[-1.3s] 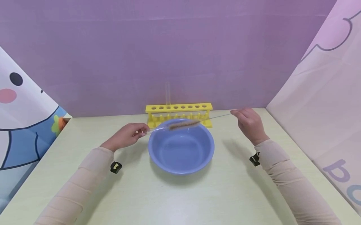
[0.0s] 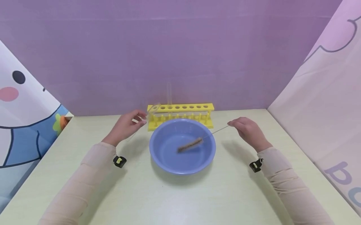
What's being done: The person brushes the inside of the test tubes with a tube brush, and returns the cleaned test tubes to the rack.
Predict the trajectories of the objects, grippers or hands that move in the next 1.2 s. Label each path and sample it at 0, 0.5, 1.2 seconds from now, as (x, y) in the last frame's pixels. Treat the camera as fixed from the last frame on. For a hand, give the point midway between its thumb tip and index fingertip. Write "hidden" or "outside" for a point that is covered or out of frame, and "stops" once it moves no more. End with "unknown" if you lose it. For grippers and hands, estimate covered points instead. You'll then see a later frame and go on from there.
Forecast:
left hand: (145, 119) (145, 110) unknown

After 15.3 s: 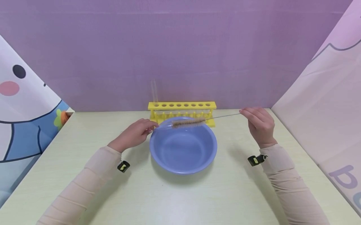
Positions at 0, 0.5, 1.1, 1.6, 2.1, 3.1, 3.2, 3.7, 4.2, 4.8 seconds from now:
wire tube brush with brown bristles: (209, 119) (208, 119) (207, 119) (208, 120) (208, 119) (204, 121) (203, 121) (199, 122) (198, 121) (196, 121)
right hand: (244, 111) (245, 111) (243, 111) (244, 112) (245, 111) (240, 112) (239, 112) (234, 113) (232, 113) (230, 113)

